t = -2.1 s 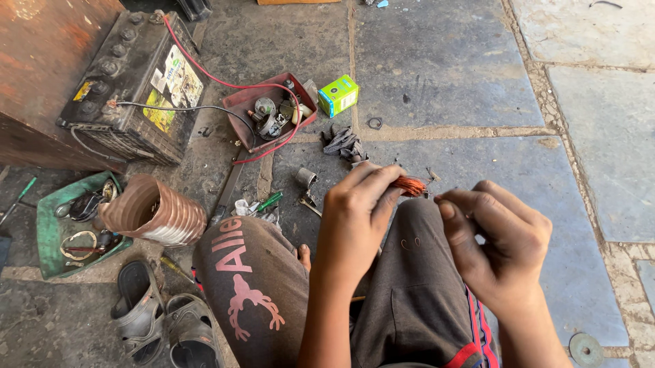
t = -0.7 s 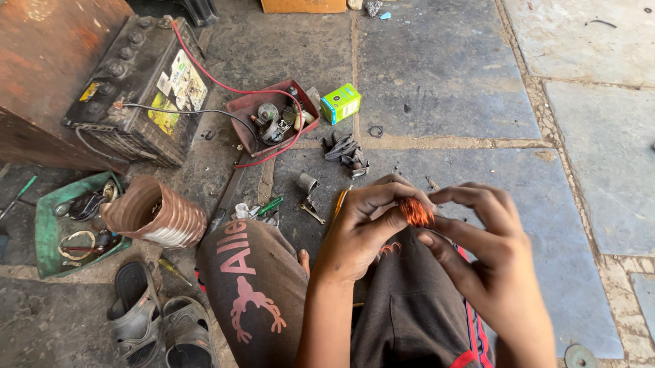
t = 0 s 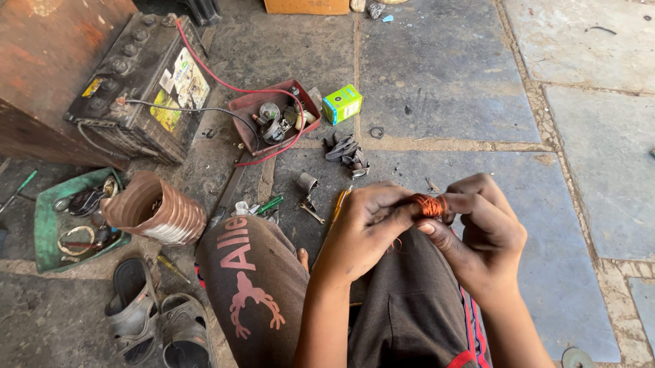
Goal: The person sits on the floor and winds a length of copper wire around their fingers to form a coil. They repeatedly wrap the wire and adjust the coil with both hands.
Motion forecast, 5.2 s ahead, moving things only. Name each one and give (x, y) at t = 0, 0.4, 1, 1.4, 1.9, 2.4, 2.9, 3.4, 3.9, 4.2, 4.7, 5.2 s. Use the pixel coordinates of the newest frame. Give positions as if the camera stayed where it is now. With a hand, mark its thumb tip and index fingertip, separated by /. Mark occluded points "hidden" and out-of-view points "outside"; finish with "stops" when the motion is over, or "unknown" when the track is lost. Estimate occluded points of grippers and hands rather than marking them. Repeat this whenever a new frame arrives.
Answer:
copper wire coil: (427, 205) (429, 199) (483, 186) (427, 235) (435, 187) (449, 174) (433, 221) (458, 208) (466, 204) (443, 233) (460, 216) (492, 196)
left hand: (421, 210)/(425, 206) (418, 203)/(415, 194) (444, 213)/(450, 222) (425, 207)/(416, 212) (446, 196)/(433, 182) (447, 200)/(443, 195) (413, 201)/(406, 204) (454, 212)/(455, 195) (455, 211)/(456, 208) (425, 221)/(425, 215) (457, 214)/(449, 213) (472, 229)/(476, 213)
right hand: (417, 226)/(432, 204) (420, 219)/(429, 200) (478, 203)/(475, 193) (427, 257)/(428, 235) (435, 211)/(432, 185) (456, 178)/(436, 175) (438, 237)/(422, 236) (449, 227)/(445, 211) (471, 234)/(456, 204) (443, 252)/(428, 241) (445, 236)/(442, 207) (491, 207)/(473, 204)

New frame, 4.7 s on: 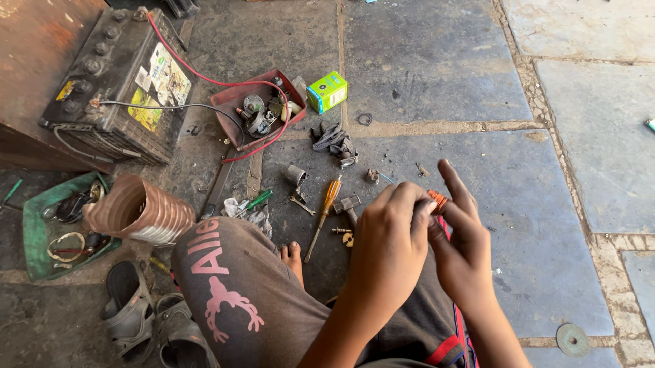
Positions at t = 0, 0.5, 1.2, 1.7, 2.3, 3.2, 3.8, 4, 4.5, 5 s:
copper wire coil: (437, 202) (466, 180) (441, 229) (445, 238) (442, 230) (470, 218) (456, 247) (463, 237) (491, 218) (472, 239)
left hand: (431, 201)/(424, 200) (448, 216)/(452, 199) (434, 219)/(431, 224) (423, 202)/(424, 203) (433, 219)/(426, 224) (441, 231)/(441, 224) (448, 237)/(437, 239) (453, 240)/(440, 239) (479, 240)/(476, 230) (426, 226)/(437, 229)
right hand: (424, 224)/(420, 194) (464, 192)/(446, 190) (432, 249)/(432, 232) (444, 266)/(426, 257) (432, 253)/(428, 234) (483, 232)/(451, 227) (447, 269)/(447, 244) (447, 253)/(454, 233) (496, 245)/(461, 223) (497, 267)/(463, 267)

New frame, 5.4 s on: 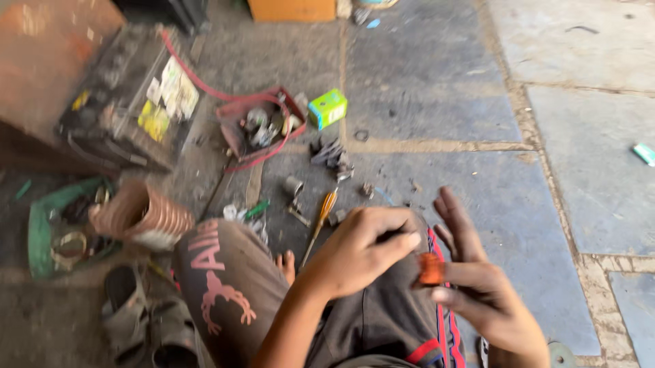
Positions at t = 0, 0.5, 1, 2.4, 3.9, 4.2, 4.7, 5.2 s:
copper wire coil: (430, 270) (455, 271) (440, 271) (401, 266) (390, 274) (392, 289) (391, 300) (391, 327)
left hand: (414, 240)/(403, 244) (442, 301)/(444, 291) (432, 302)/(442, 297) (393, 262)/(398, 251) (379, 293)/(389, 274) (390, 323)/(391, 310) (384, 320)/(386, 314) (376, 301)/(377, 297)
right hand: (430, 297)/(423, 284) (439, 284)/(429, 265) (446, 291)/(424, 258) (389, 285)/(386, 266) (380, 298)/(379, 269) (400, 296)/(370, 288) (401, 304)/(375, 312) (402, 345)/(375, 346)

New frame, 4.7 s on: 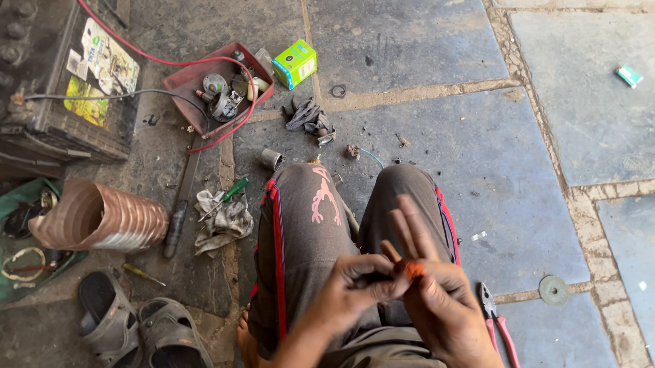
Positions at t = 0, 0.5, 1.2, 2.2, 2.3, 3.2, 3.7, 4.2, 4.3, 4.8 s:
copper wire coil: (412, 271) (420, 304) (398, 231) (404, 236) (399, 241) (393, 228) (402, 225) (390, 228) (391, 225) (388, 231)
left hand: (403, 292)/(404, 284) (398, 277)/(396, 270) (401, 266)/(407, 239) (395, 263)/(399, 257) (396, 263)/(400, 259) (388, 233)/(379, 229) (388, 251)/(385, 255) (380, 249)/(376, 244) (383, 256)/(378, 243) (379, 252)/(381, 248)
right hand: (431, 279)/(399, 290) (439, 326)/(403, 327) (394, 253)/(384, 224) (412, 260)/(380, 229) (399, 259)/(375, 236) (384, 250)/(383, 219) (396, 247)/(381, 223) (394, 258)/(372, 223) (396, 252)/(371, 226) (399, 244)/(370, 237)

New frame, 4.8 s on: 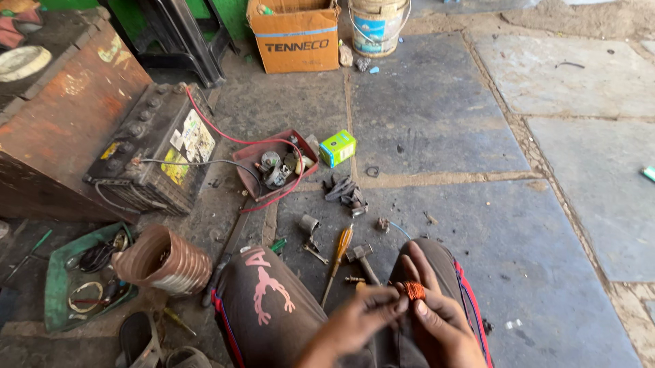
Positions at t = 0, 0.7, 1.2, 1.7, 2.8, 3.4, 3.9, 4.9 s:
copper wire coil: (413, 291) (427, 310) (459, 278) (434, 330) (437, 320) (440, 363) (474, 367) (485, 348)
left hand: (404, 312)/(406, 311) (419, 281)/(407, 285) (444, 328)/(440, 326) (422, 302)/(420, 318) (431, 341)/(427, 338) (418, 318)/(407, 319) (457, 343)/(441, 331) (448, 324)/(435, 321)
right hand: (422, 302)/(397, 294) (432, 324)/(414, 329) (469, 294)/(450, 288) (437, 345)/(419, 347) (437, 344)/(415, 316) outside outside (499, 366)/(470, 367)

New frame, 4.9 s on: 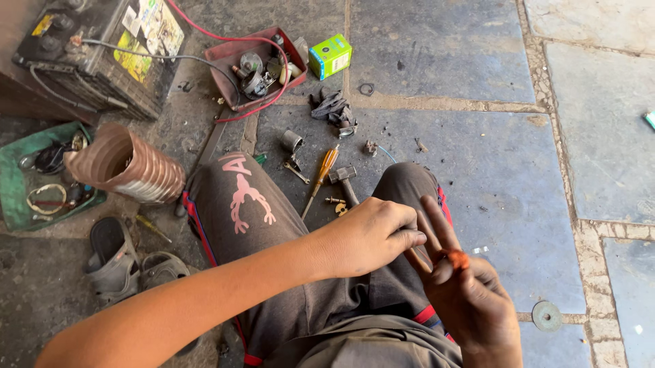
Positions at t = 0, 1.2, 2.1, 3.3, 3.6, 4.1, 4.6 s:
copper wire coil: (457, 261) (429, 240) (419, 234) (398, 273) (414, 247) (391, 272) (400, 261)
left hand: (423, 237)/(410, 235) (420, 259)/(413, 262) (393, 250)/(390, 244) (387, 239)/(376, 234) (408, 251)/(395, 249) (395, 240)/(376, 240) (382, 276)/(381, 265)
right hand: (470, 277)/(440, 277) (429, 260)/(403, 245) (403, 254)/(398, 235) (388, 291)/(381, 288) (395, 267)/(395, 253) (382, 298)/(372, 285) (403, 286)/(381, 249)

